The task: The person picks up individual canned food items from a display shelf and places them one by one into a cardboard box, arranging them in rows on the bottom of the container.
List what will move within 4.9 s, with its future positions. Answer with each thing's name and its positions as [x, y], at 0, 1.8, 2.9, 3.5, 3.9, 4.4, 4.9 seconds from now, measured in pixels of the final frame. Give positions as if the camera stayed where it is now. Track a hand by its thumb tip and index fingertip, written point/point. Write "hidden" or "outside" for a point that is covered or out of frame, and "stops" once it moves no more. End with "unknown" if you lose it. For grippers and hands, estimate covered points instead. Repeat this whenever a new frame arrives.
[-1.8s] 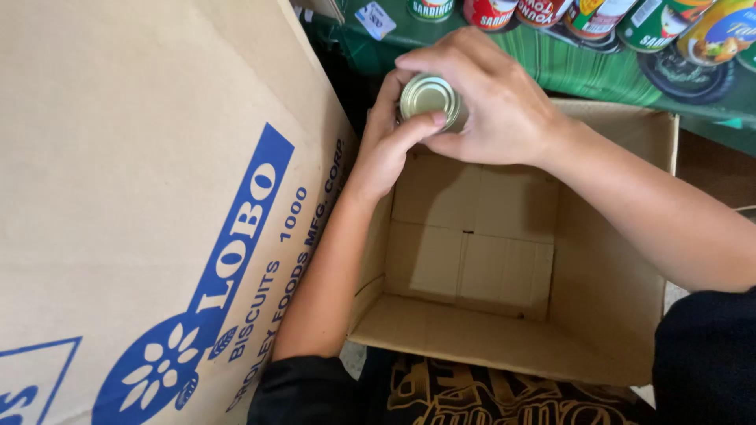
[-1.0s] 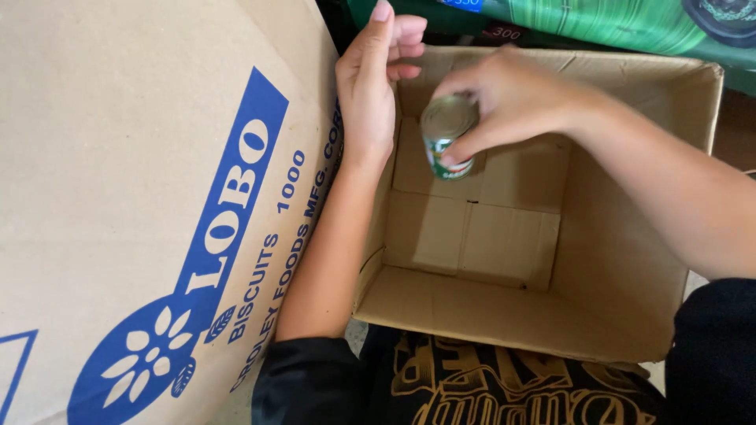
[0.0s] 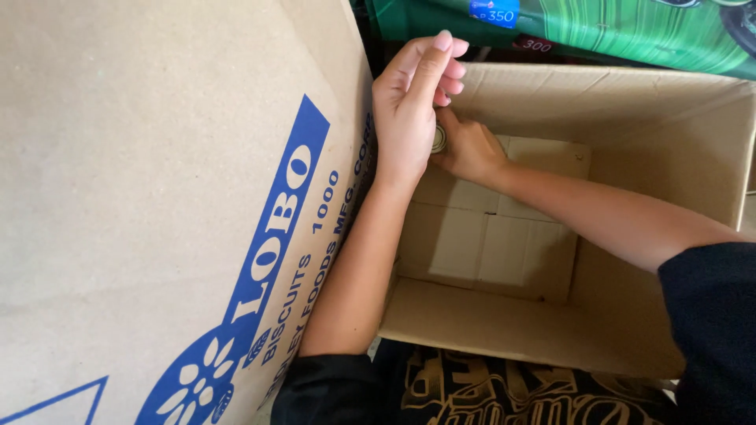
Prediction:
green sardine can with gold pull-tab lid: hidden hidden [533, 33] [508, 87] [535, 71] [485, 140] [460, 146]
left hand: [440, 45]/[461, 51] [445, 11]/[460, 15] [497, 83]/[487, 7] [489, 72]/[503, 61] [473, 56]/[506, 48] [459, 42]/[473, 35] [462, 45]/[477, 46]

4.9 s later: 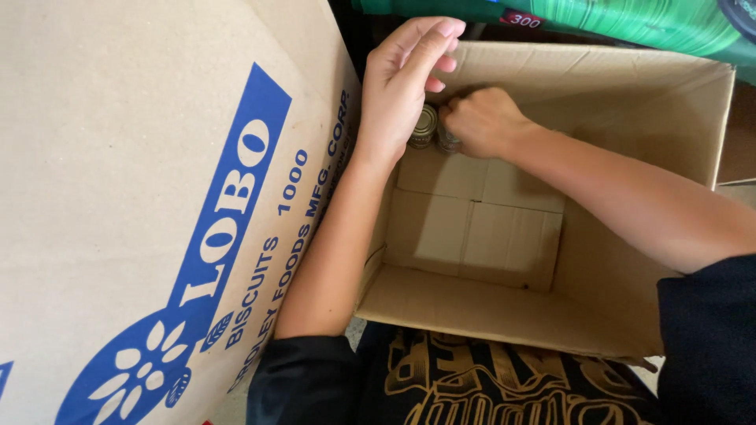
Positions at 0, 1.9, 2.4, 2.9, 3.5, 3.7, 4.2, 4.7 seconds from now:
green sardine can with gold pull-tab lid: [449, 133] [467, 124] stops
red Young's Town can with silver lid: hidden hidden [521, 65] [464, 18] [536, 58] [525, 97] [495, 131] [475, 130]
left hand: [444, 30]/[461, 30] [463, 33]/[475, 33] [495, 83]/outside [452, 16]/outside [470, 44]/[469, 11] [458, 32]/[459, 16] [446, 28]/[450, 27] [447, 27]/[451, 26]

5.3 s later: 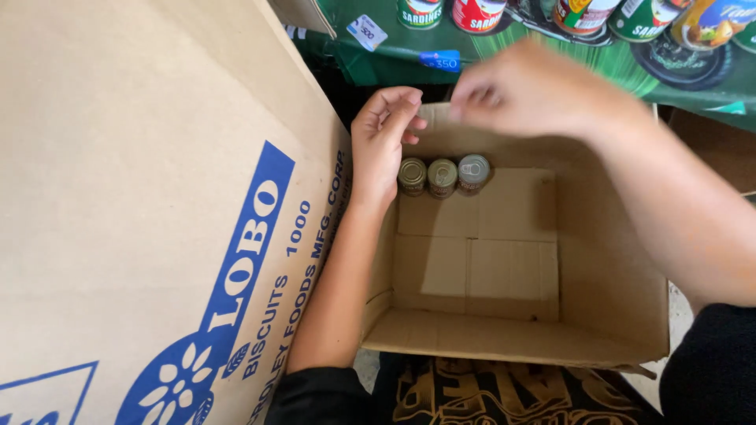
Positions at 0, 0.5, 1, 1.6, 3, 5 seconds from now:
red Lucky 7 sardine can: [480, 14] [480, 14] [491, 11] [443, 88] [513, 177] [494, 171]
left hand: [413, 97]/[418, 96] [419, 94]/[424, 94] [440, 109]/[432, 84] [456, 138]/[447, 87] [433, 99]/[435, 92] [422, 97]/[402, 67]

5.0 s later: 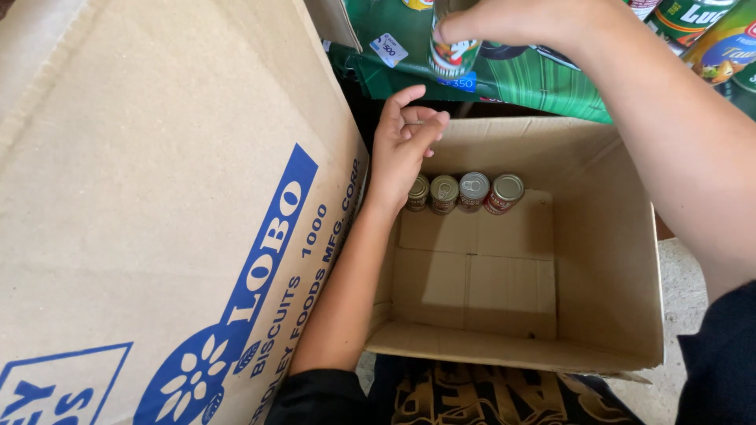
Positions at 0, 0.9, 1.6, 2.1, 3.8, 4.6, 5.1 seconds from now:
green Lucky 7 sardine can: [454, 47] [503, 153] [532, 203] [525, 201] [529, 193] stops
green and red Young's Town sardine can: hidden hidden hidden hidden [587, 41] [486, 122] [439, 204]
left hand: [442, 120]/[423, 90] [483, 177]/[478, 132] [467, 131]/[464, 117] [474, 130]/[470, 116] [466, 141]/[464, 125] [485, 172]/[470, 114] [419, 102]/[416, 97]
right hand: [441, 32]/[455, 13] [515, 166]/[531, 131] [539, 210]/[537, 186] [531, 202]/[532, 188] [594, 60]/[618, 26] [527, 141]/[564, 126] [455, 222]/[428, 193]

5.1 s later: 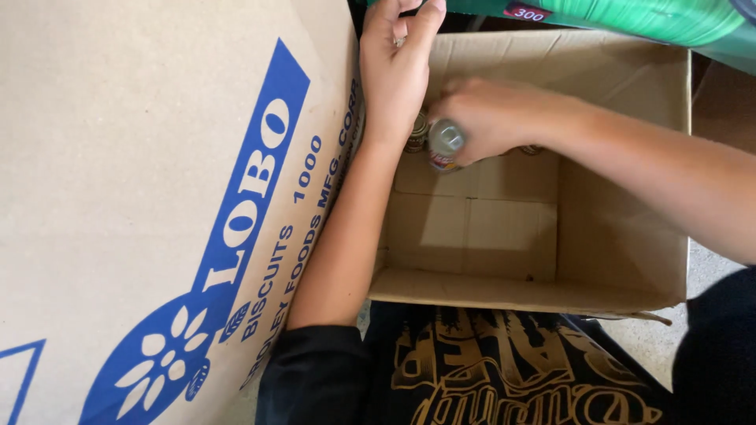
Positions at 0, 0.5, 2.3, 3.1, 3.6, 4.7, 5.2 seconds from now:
green and red Young's Town sardine can: [445, 143] [416, 166] [410, 153] stops
green Lucky 7 sardine can: hidden hidden outside [515, 11] [506, 65] [432, 163] [441, 154]
left hand: [432, 7]/outside [441, 8]/[441, 6] [447, 18]/[454, 12] [518, 77]/outside [462, 34]/outside [451, 5]/outside outside
right hand: [462, 164]/[433, 129] [422, 180]/[413, 146] outside outside [518, 84]/[495, 22] [439, 170]/[433, 149] [552, 32]/[561, 17]

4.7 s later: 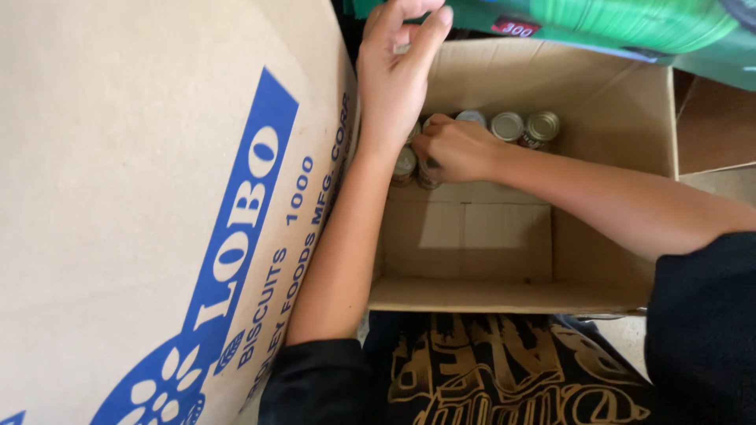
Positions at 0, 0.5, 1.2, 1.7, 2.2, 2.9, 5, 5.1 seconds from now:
yellow and blue 555 Tausi can: outside outside outside outside [538, 11] [471, 133] [477, 154] [477, 154]
left hand: [443, 16]/[437, 3] [427, 10]/outside [423, 18]/[426, 12] [476, 57]/[474, 16] [519, 90]/[515, 8] [446, 20]/[443, 15] [442, 35]/[445, 30] [445, 35]/[448, 28]
right hand: [435, 175]/[428, 155] [545, 44]/[554, 28] outside outside [525, 28]/outside [477, 156]/[472, 121] unknown

